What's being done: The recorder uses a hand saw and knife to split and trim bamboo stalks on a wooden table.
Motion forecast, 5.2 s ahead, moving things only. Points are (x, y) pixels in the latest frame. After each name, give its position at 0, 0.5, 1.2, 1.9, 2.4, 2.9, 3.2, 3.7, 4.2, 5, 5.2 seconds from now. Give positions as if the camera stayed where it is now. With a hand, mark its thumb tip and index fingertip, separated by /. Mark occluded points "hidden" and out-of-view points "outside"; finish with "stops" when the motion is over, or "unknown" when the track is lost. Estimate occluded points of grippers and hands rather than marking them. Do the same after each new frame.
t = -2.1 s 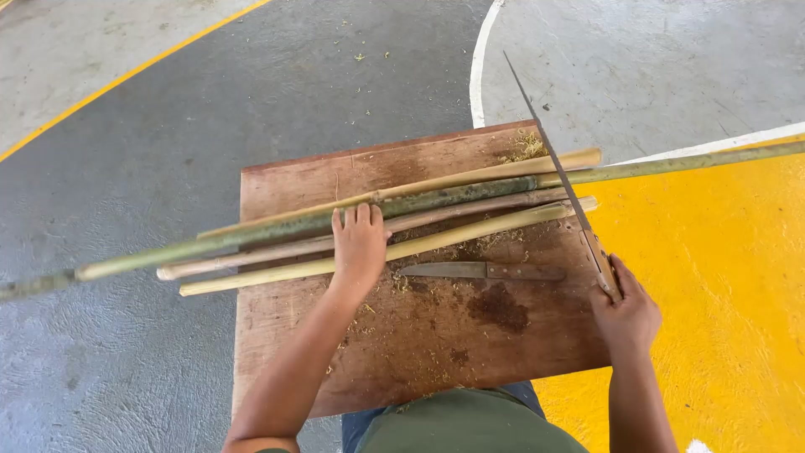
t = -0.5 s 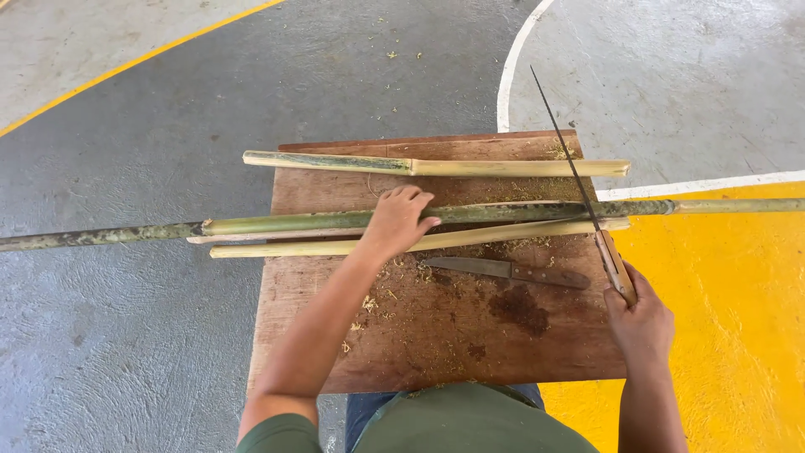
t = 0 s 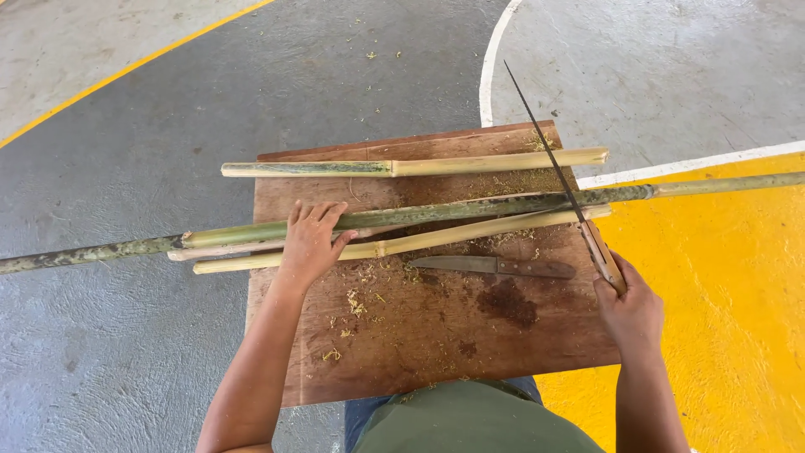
hand saw with wooden handle: (575, 205) (601, 200) (583, 206) (571, 213) (589, 209) (558, 197) (538, 196) (566, 199) (524, 203) (606, 202) (662, 205)
long dark mottled green bamboo pole: (415, 215) (450, 209) (490, 194) (400, 188) (416, 171) (474, 186) (478, 181) (489, 185) (536, 187) (518, 190) (508, 185)
left hand: (356, 232)/(342, 202) (386, 225)/(375, 204) (498, 198)/(503, 177) (274, 201)/(249, 143) (355, 175)/(349, 144) (456, 196)/(461, 171) (456, 191)/(459, 145) (443, 200)/(427, 179) (446, 200)/(425, 180) (442, 206)/(422, 186) (436, 194)/(413, 175)
right hand: (600, 279)/(613, 255) (616, 281)/(627, 263) (601, 283)/(614, 262) (597, 294)/(610, 272) (611, 293)/(618, 272) (588, 292)/(593, 270) (570, 290)/(572, 270) (593, 290)/(586, 272) (564, 287)/(556, 269) (606, 292)/(604, 268) (621, 298)/(650, 266)

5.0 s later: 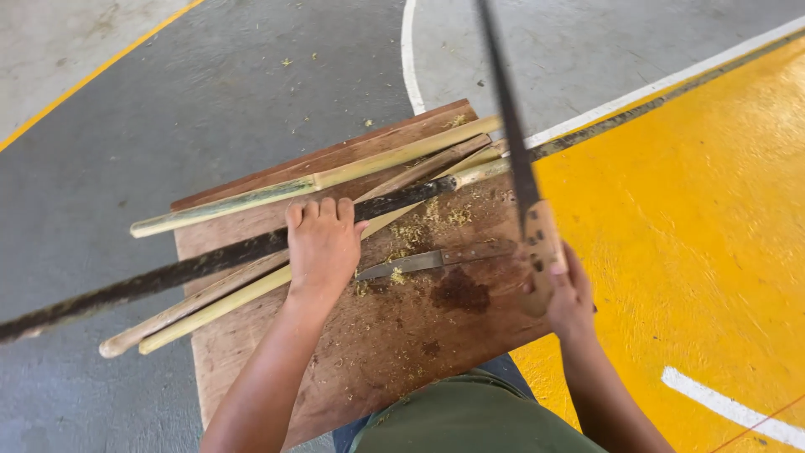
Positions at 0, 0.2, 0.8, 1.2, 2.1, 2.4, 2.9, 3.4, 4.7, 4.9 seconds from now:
hand saw with wooden handle: (523, 176) (571, 167) (463, 206) (461, 205) (541, 211) (579, 229) (561, 257) (607, 202) (560, 221) (557, 223)
long dark mottled green bamboo pole: (434, 187) (424, 185) (426, 184) (430, 186) (498, 191) (523, 189) (541, 183) (531, 183) (542, 173) (541, 176)
left hand: (364, 223)/(338, 208) (354, 213)/(326, 199) (342, 201)/(323, 208) (349, 207)/(329, 215) (444, 215)/(413, 207) (466, 214)/(437, 215) (474, 212)/(449, 200) (492, 202)/(478, 190) (496, 202)/(481, 189) (496, 197)/(479, 180)
right hand: (545, 264)/(540, 240) (558, 267)/(576, 229) (505, 288)/(513, 247) (498, 288)/(509, 244) (582, 295)/(594, 256) (613, 325)/(618, 301) (607, 340)/(606, 319) (637, 261)/(645, 239) (601, 295)/(611, 265) (599, 299)/(607, 267)

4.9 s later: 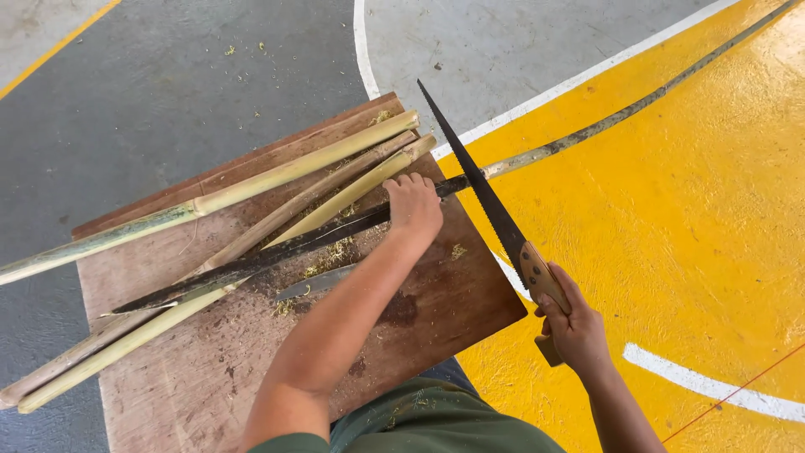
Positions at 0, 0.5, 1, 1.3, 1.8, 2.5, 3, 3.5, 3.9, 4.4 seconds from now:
hand saw with wooden handle: (501, 223) (511, 227) (516, 236) (507, 227) (515, 237) (492, 197) (505, 223) (517, 232) (507, 218) (509, 221)
long dark mottled green bamboo pole: (484, 174) (495, 171) (490, 173) (491, 181) (490, 178) (473, 183) (475, 187) (479, 183) (472, 184) (470, 182)
left hand: (440, 197)/(423, 180) (459, 195)/(439, 191) (457, 196)/(437, 189) (457, 201)/(438, 194) stops
right hand: (543, 299)/(551, 266) (547, 299)/(557, 265) (559, 308)/(566, 275) (550, 298)/(556, 265) (556, 309)/(562, 274) (528, 262)/(537, 232) (547, 291)/(553, 257) (557, 293)/(564, 261) (549, 290)/(555, 257) (551, 292)/(558, 259)

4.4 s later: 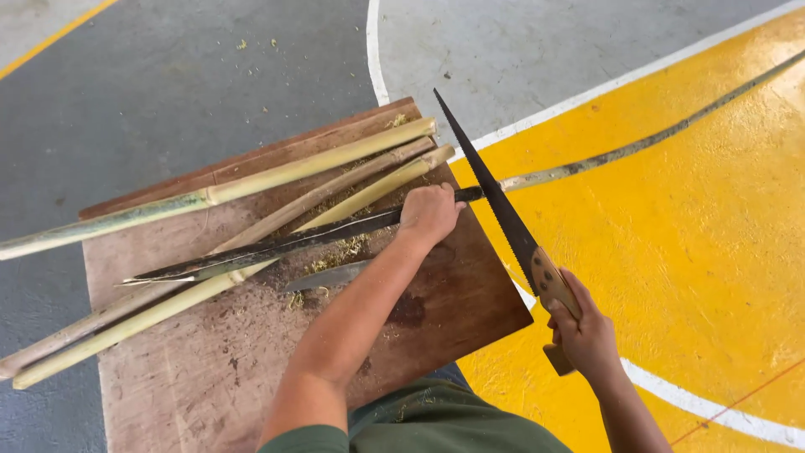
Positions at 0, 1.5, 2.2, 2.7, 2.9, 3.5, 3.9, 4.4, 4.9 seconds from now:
hand saw with wooden handle: (516, 233) (514, 223) (508, 219) (518, 235) (509, 218) (498, 201) (502, 208) (507, 214) (508, 217)
right hand: (554, 305)/(561, 273) (551, 294)/(559, 264) (544, 288)/(553, 259) (553, 305)/(561, 275) (544, 287)/(554, 257) (535, 270)/(543, 241) (538, 273)/(546, 246) (543, 274)/(550, 245) (541, 281)/(551, 251)

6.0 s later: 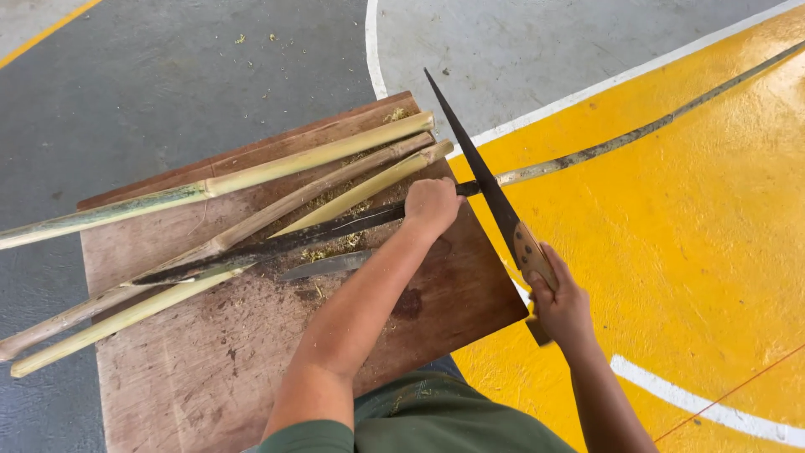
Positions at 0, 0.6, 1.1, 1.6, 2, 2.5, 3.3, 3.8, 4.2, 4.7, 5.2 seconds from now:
hand saw with wooden handle: (503, 213) (523, 258) (526, 241) (513, 224) (522, 248) (518, 242) (524, 243) (524, 251) (494, 204) (497, 215) (514, 227)
left hand: (466, 203)/(445, 200) (465, 203)/(444, 197) (474, 204)/(455, 198) (466, 202)/(449, 196) (463, 203)/(444, 196) (466, 203)/(445, 196) (467, 204)/(446, 198) (461, 199)/(439, 195) (463, 196)/(439, 190) (469, 196)/(436, 220) (469, 195)/(441, 201)
right hand: (532, 279)/(544, 249) (555, 326)/(567, 297) (567, 318)/(577, 288) (552, 290)/(561, 261) (566, 319)/(574, 286) (554, 308)/(563, 278) (574, 321)/(580, 287) (568, 320)/(574, 288) (526, 263)/(535, 234) (526, 276)/(536, 248) (548, 290)/(557, 263)

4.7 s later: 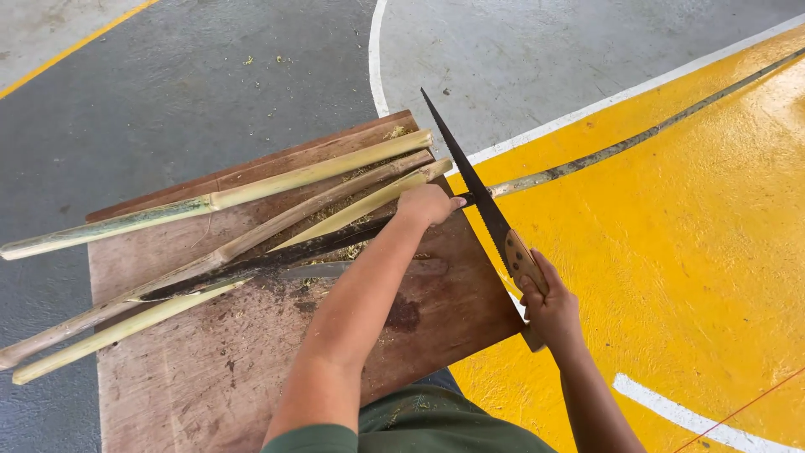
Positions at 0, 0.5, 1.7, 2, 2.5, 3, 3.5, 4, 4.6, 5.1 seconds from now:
hand saw with wooden handle: (493, 220) (510, 232) (522, 263) (497, 228) (511, 238) (521, 254) (523, 254) (526, 260) (508, 219) (493, 212)
left hand: (465, 203)/(434, 227) (465, 201)/(439, 208) (467, 200)/(436, 211) (465, 202)/(437, 208) (469, 203)/(442, 213) (471, 205)/(445, 217) (472, 205)/(445, 216) (474, 206)/(447, 219) (474, 199)/(446, 209) (468, 208)/(443, 216)
right hand: (523, 279)/(532, 252) (545, 292)/(553, 266) (558, 329)/(565, 300) (530, 290)/(540, 262) (546, 305)/(556, 278) (562, 316)/(566, 288) (563, 311)/(571, 286) (565, 315)/(572, 288) (542, 273)/(552, 250) (525, 268)/(533, 245)

